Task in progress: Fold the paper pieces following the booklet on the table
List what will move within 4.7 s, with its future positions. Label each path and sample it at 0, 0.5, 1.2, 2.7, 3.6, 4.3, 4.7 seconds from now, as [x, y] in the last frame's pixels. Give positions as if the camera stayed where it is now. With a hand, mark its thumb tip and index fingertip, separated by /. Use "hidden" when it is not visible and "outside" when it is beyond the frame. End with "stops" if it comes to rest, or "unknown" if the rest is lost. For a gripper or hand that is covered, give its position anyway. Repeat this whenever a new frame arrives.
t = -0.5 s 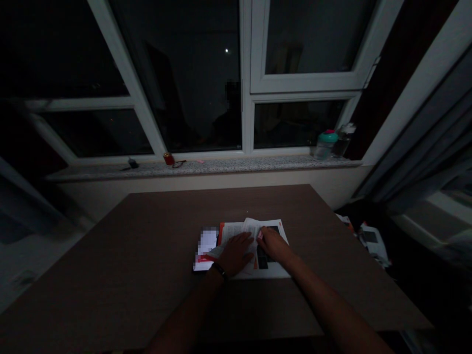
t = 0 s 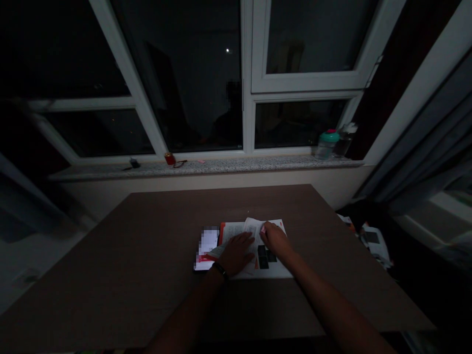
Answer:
small pink tool: [263, 230] [266, 231] [263, 236] [258, 242] [262, 236] hidden hidden
right hand: [263, 233]/[263, 233] [265, 234]/[265, 226] [263, 240]/[264, 241] [259, 244]/[261, 244] [261, 239]/[262, 239] [263, 240]/[261, 243] [262, 247]/[262, 249]

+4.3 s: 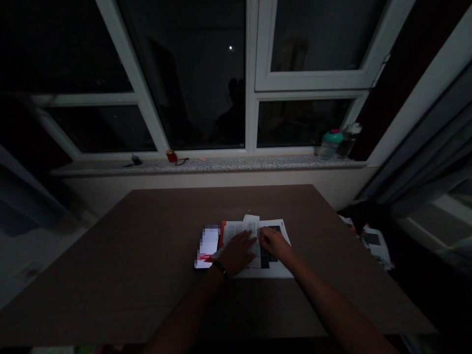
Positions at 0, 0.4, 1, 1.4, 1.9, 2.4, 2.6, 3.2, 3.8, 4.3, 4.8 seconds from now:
small pink tool: hidden hidden [264, 233] hidden hidden hidden hidden [260, 241] [262, 234] [259, 242] hidden
right hand: [263, 239]/[262, 242] [262, 246]/[262, 248] [264, 235]/[264, 237] [261, 248]/[261, 251] [262, 239]/[261, 243] [262, 246]/[262, 250] [263, 236]/[262, 241] [261, 244]/[261, 245] [263, 238]/[262, 239] [261, 250]/[261, 250] [260, 249]/[262, 249]

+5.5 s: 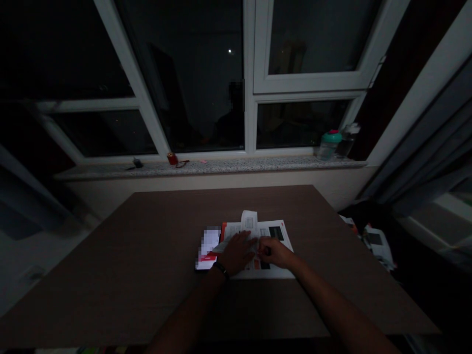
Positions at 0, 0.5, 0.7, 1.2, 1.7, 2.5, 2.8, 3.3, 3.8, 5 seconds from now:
left hand: [253, 254]/[257, 240] [245, 250]/[255, 240] [244, 252]/[254, 241] [245, 252]/[254, 243] [251, 254]/[254, 243] stops
right hand: [261, 256]/[262, 255] [261, 255]/[263, 254] [261, 255]/[262, 254] [262, 244]/[264, 245] [262, 247]/[262, 248] [263, 242]/[265, 244] [262, 255]/[262, 255] [263, 241]/[263, 243] [263, 255]/[261, 255] [262, 240]/[260, 241]

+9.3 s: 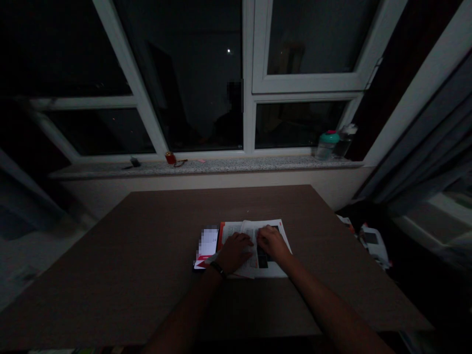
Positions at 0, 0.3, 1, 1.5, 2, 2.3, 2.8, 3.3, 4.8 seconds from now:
printed paper sheet with red edge: [235, 252] [234, 252] [234, 254] [234, 256] [233, 259] stops

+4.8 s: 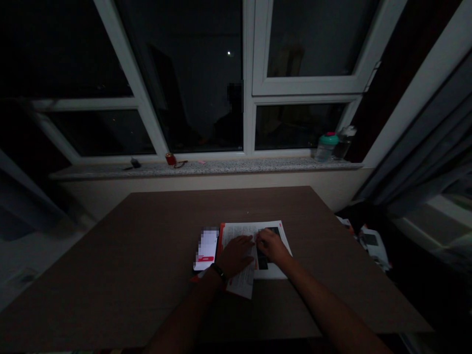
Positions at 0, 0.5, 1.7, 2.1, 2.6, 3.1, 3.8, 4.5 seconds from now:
printed paper sheet with red edge: [232, 264] [232, 264] [230, 264] [232, 262] [234, 256] [235, 256] [236, 253] [236, 251]

